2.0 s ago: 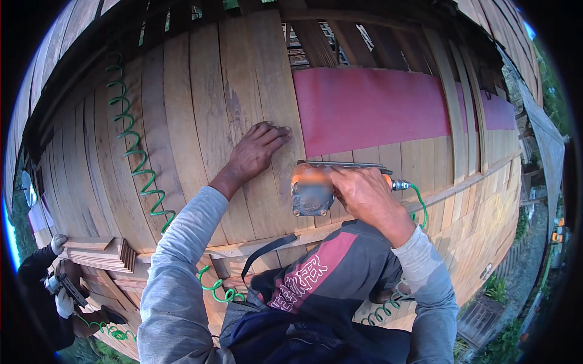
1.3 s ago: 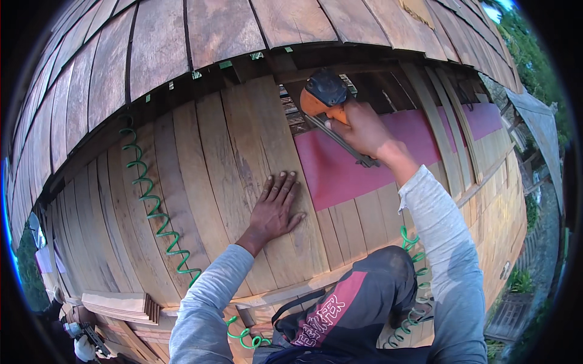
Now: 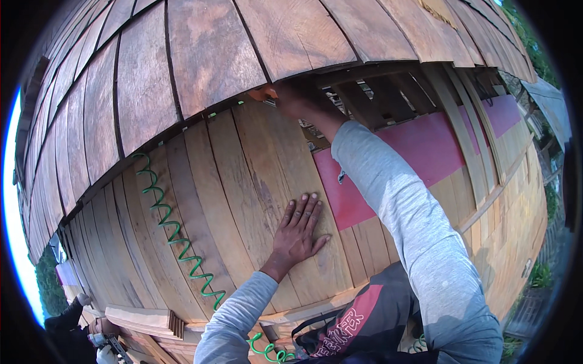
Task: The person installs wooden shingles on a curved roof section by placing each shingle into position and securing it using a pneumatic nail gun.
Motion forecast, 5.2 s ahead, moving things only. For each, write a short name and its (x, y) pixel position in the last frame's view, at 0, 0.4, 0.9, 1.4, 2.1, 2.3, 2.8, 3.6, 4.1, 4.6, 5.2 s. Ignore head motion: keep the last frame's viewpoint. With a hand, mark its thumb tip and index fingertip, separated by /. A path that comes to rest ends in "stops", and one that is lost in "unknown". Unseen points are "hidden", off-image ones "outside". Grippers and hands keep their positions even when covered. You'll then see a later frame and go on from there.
orange pneumatic nail gun: (266, 94) (412, 151) (483, 309) (480, 318) (470, 326) (472, 322) (472, 328) (467, 334) (462, 329) stops
long wooden shingle: (460, 132) (460, 132) (460, 132) (460, 132) (453, 143) (435, 148) (392, 164) (364, 208) (354, 199) (342, 199) (347, 213)
green coiled air hose: (419, 344) (442, 286) hidden hidden hidden hidden hidden hidden hidden hidden hidden
left hand: (330, 236)/(319, 202) (330, 239)/(319, 203) (306, 229)/(297, 196) (392, 192)/(389, 173) (453, 195)/(470, 186) (433, 202)/(454, 197) (387, 227)/(399, 228) (359, 263)/(384, 258) (350, 268)/(379, 253) (357, 193)/(351, 161) (363, 195)/(350, 158)
right hand: (282, 98)/(275, 85) (417, 169)/(421, 159) (476, 321)/(492, 305) (470, 328)/(485, 317) (462, 334)/(476, 324) (465, 331)/(477, 321) (466, 336)/(479, 325) (458, 342)/(471, 331) (455, 338)/(467, 326) stops

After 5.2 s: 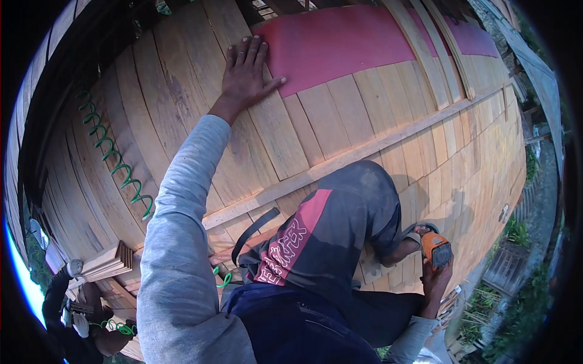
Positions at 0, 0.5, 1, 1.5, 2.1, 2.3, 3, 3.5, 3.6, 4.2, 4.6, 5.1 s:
orange pneumatic nail gun: (437, 250) (436, 250) (444, 241) (451, 234) (326, 135) (311, 103) (298, 105) (267, 124) (258, 124) (308, 22) outside outside
long wooden shingle: (253, 86) (255, 91) (252, 72) stops
green coiled air hose: hidden hidden hidden hidden (388, 269) (387, 266) (385, 271) (396, 173) (402, 181) (389, 178) (359, 97) (351, 96)
left hand: (283, 77)/(263, 41) (280, 77)/(261, 44) (278, 78)/(262, 48) (278, 76)/(264, 46) (279, 77)/(263, 50) (278, 75)/(264, 48) (270, 72)/(267, 50) (256, 70)/(254, 46) (252, 67)/(245, 43) (258, 70)/(237, 47) unknown
right hand: (428, 262)/(442, 248) (430, 258)/(440, 249) (436, 251)/(447, 243) (442, 242)/(455, 230) (347, 136)/(328, 103) (330, 122)/(322, 100) (320, 122)/(318, 109) (295, 128)/(287, 116) (292, 127)/(283, 115) (312, 44)/(314, 31) outside outside

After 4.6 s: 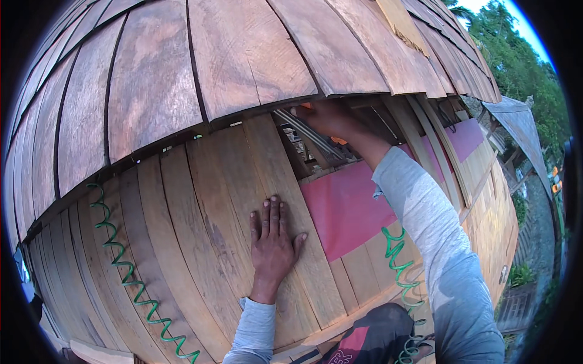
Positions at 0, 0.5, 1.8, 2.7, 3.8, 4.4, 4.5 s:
orange pneumatic nail gun: (312, 120) (267, 128) (466, 328) (454, 327) (439, 308) (436, 299) (436, 298)
green coiled air hose: (399, 264) (390, 261) outside outside hidden hidden hidden
right hand: (290, 113)/(296, 106) (269, 121)/(264, 111) (460, 338)/(473, 325) (451, 338)/(463, 324) (434, 317)/(440, 312) (435, 312)/(441, 307) (435, 311)/(440, 306)

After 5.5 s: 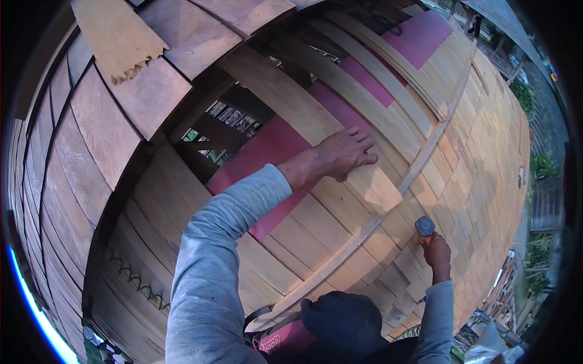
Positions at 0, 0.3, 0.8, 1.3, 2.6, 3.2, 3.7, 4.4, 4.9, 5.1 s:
orange pneumatic nail gun: (424, 229) (425, 227) (427, 226) (426, 232) (313, 187) (202, 138) (198, 143) (311, 200) (281, 229) (279, 237)
long wooden shingle: (314, 123) (248, 185) (248, 213) (243, 214) (242, 207) stops
green coiled air hose: hidden hidden hidden hidden (367, 297) (342, 260) (338, 261) (357, 302) (366, 308) (367, 302)
left hand: (342, 166)/(367, 159) (293, 218)/(312, 212) (269, 250)/(291, 225) (284, 254)/(288, 233) (294, 214)/(281, 180) (297, 215)/(283, 184) (290, 215)/(276, 186) (287, 207)/(278, 181) (265, 193)/(262, 167) (264, 191)/(261, 165)
right hand: (424, 244)/(430, 237) (426, 241)/(430, 234) (430, 242)/(430, 232) (427, 248)/(432, 238) (320, 206)/(321, 195) (179, 122)/(174, 110) (166, 134)/(164, 126) (315, 224)/(313, 208) (300, 248)/(299, 234) (298, 247)/(294, 231)

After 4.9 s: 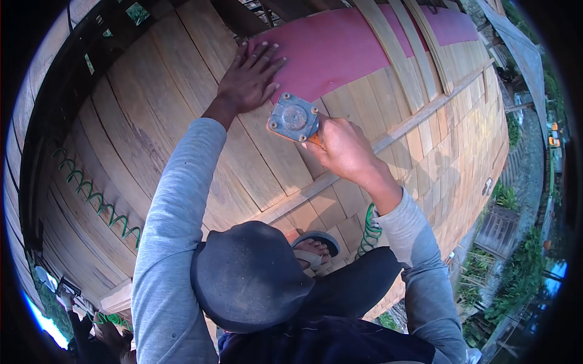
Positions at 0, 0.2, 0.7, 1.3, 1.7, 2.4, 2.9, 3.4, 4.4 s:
orange pneumatic nail gun: (295, 120) (286, 131) (266, 156) (392, 196) (385, 216) (390, 215) stops
long wooden shingle: (392, 47) (392, 47) (392, 47) (392, 47) (389, 32) (390, 40) (389, 67) (301, 87) (285, 93)
green coiled air hose: (370, 232) (370, 226) (378, 190) hidden hidden hidden hidden hidden hidden
left hand: (276, 86)/(282, 59) (275, 83)/(282, 57) (275, 82)/(281, 56) (298, 78)/(295, 57) (386, 74)/(398, 46) (394, 70)/(407, 64) (394, 101)/(396, 98) (312, 160)/(331, 130) (311, 137)/(307, 112)
right hand: (311, 147)/(313, 131) (306, 147)/(305, 128) (293, 157)/(286, 140) (388, 211)/(396, 198) (379, 225)/(387, 219) stops

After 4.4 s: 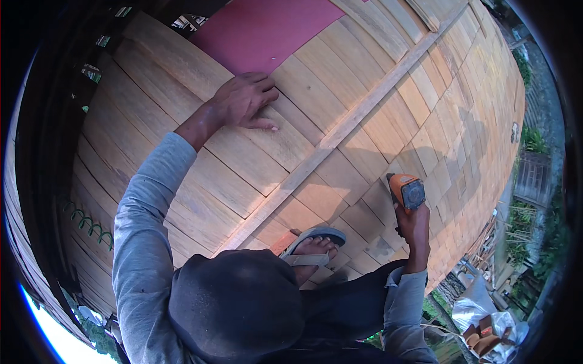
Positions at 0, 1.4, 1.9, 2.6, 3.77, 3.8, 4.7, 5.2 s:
orange pneumatic nail gun: (407, 192) (314, 119) (266, 92) (255, 114) (216, 12) (198, 10) (175, 34) (177, 21)
long wooden shingle: (221, 91) (199, 81) stops
green coiled air hose: hidden (359, 218) (349, 207) hidden (335, 213) (329, 211) (348, 194) (347, 194)
left hand: (274, 126)/(262, 101) (223, 43)/(211, 17) (234, 50)/(221, 22) (228, 51)/(224, 23) (240, 106)/(221, 86) stops
right hand: (397, 204)/(403, 197) (311, 143)/(309, 126) (272, 120)/(272, 106) (269, 134)/(268, 116) (221, 41)/(220, 26) (208, 38)/(208, 25) (191, 47)/(193, 33) (191, 32)/(196, 20)

